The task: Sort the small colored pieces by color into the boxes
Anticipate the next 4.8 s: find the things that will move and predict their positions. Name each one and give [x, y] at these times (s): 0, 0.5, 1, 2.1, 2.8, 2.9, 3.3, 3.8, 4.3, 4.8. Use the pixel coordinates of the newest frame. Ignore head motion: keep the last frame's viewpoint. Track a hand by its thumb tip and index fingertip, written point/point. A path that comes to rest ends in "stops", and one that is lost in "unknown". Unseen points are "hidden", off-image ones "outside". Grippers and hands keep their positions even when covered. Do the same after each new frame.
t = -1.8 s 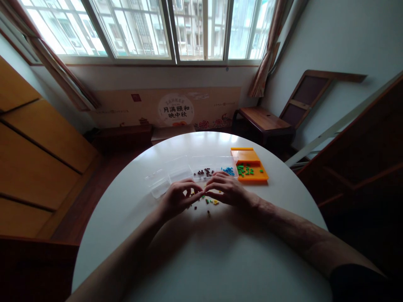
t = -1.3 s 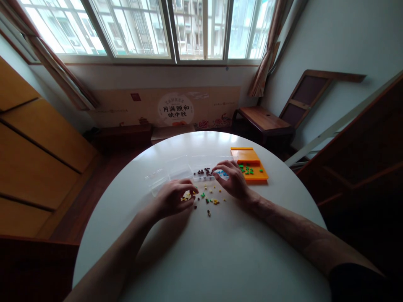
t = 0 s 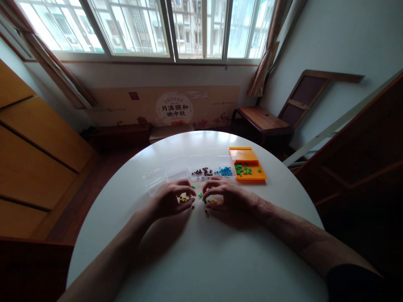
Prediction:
small brown piece: hidden hidden [194, 199] [194, 196] [191, 181] [192, 177] [194, 174] hidden hidden hidden
left hand: [193, 200]/[195, 198] [192, 205]/[193, 207] [192, 199]/[194, 200] [193, 196]/[194, 197] [190, 181]/[190, 182] [191, 178]/[190, 179] [194, 175]/[195, 175] [186, 191]/[187, 192] [185, 203]/[191, 204] [187, 204]/[191, 205]
right hand: [207, 207]/[204, 204] [207, 202]/[203, 202] [207, 202]/[203, 204] [207, 202]/[206, 203] [212, 173]/[211, 175] [213, 172]/[210, 171] [212, 177]/[209, 175] [211, 180]/[208, 182] stops

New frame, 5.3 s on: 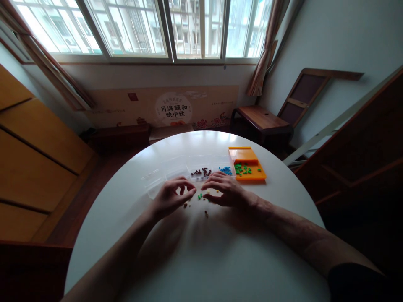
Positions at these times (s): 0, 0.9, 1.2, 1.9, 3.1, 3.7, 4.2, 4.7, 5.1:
small brown piece: [207, 216] [207, 216] [206, 215] [192, 176] hidden hidden hidden hidden hidden
left hand: [196, 190]/[195, 193] [200, 207]/[204, 204] [204, 215]/[208, 213] [192, 178]/[193, 179] [180, 201]/[182, 202] [186, 203]/[187, 203] [189, 203]/[189, 204] [193, 207]/[191, 204] [194, 199]/[195, 200]
right hand: [204, 197]/[202, 193] [212, 173]/[209, 173] [213, 173]/[209, 168] [214, 177]/[209, 174] [213, 180]/[208, 178] [213, 181]/[208, 178] [212, 182]/[206, 179] [211, 182]/[206, 181] [209, 186]/[206, 186]

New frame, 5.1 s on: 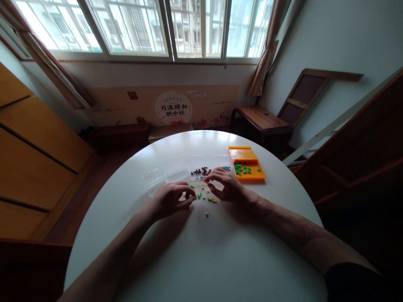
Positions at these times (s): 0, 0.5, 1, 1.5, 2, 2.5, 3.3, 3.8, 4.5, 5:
small brown piece: [195, 197] [202, 191] [211, 172] hidden hidden hidden hidden hidden hidden hidden
small brown piece: hidden hidden hidden hidden hidden hidden hidden [190, 191] [201, 192] [210, 173]
left hand: [194, 198]/[195, 199] [203, 192]/[204, 194] [187, 193]/[184, 196] [187, 200]/[186, 202] [187, 201]/[186, 205] [195, 190]/[193, 194] [188, 191]/[186, 191] [190, 192]/[189, 194] [202, 194]/[200, 197] [189, 191]/[191, 190]
right hand: [209, 185]/[206, 185] [205, 194]/[203, 192] [212, 172]/[211, 173] [213, 175]/[211, 175] [213, 176]/[210, 176] [204, 194]/[203, 191] [211, 173]/[211, 173] [211, 179]/[207, 176] [203, 197]/[202, 197] [211, 172]/[212, 173]

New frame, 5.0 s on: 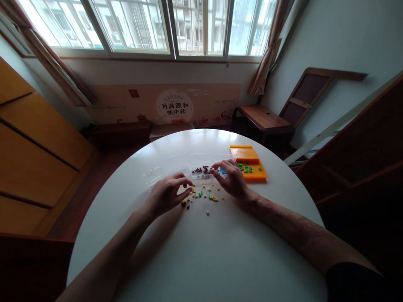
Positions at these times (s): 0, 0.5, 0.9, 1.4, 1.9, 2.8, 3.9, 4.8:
right hand: [212, 170]/[213, 171] [212, 174]/[211, 174] [212, 175]/[210, 175] [205, 187]/[206, 184] [205, 187]/[205, 188] [207, 184]/[207, 183] [214, 171]/[214, 172] [209, 201]/[207, 201]

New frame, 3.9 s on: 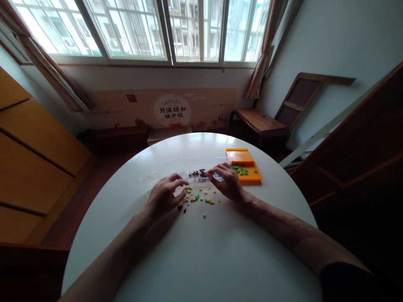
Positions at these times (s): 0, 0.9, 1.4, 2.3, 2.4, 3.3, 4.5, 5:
left hand: [186, 188]/[188, 186] [185, 195]/[189, 193] [185, 194]/[187, 194] [187, 191]/[189, 192] [187, 191]/[189, 193] [185, 190]/[186, 190] [191, 203]/[190, 199] [191, 198]/[192, 199]
right hand: [208, 175]/[208, 176] [203, 203]/[201, 203] [207, 205]/[207, 205] [206, 201]/[206, 205] [208, 203]/[205, 204] [241, 174]/[240, 175] [238, 175]/[238, 178] [230, 181]/[229, 183]

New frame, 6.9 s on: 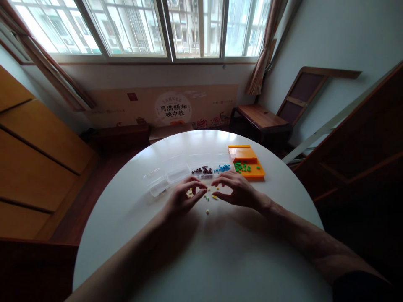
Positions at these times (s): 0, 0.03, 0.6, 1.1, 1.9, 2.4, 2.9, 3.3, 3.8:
small green piece: [207, 189] [208, 189] [235, 162] hidden hidden hidden hidden hidden hidden
small green piece: [207, 199] [207, 199] [207, 199] [207, 199] [207, 199] [207, 200] [209, 192] [211, 194] [230, 166]
left hand: [206, 190]/[207, 190] [207, 191]/[207, 191] [204, 195]/[207, 194] [206, 197]/[207, 199] [210, 191]/[210, 193] [207, 200]/[208, 202] [209, 193]/[207, 195] [212, 195]/[210, 197] [200, 190]/[200, 191]
right hand: [214, 193]/[214, 188] [212, 195]/[212, 190] [239, 164]/[237, 165] [237, 165]/[239, 166] [213, 192]/[214, 194] [240, 167]/[240, 169] [224, 179]/[225, 182] [212, 198]/[212, 195] [231, 168]/[231, 170]

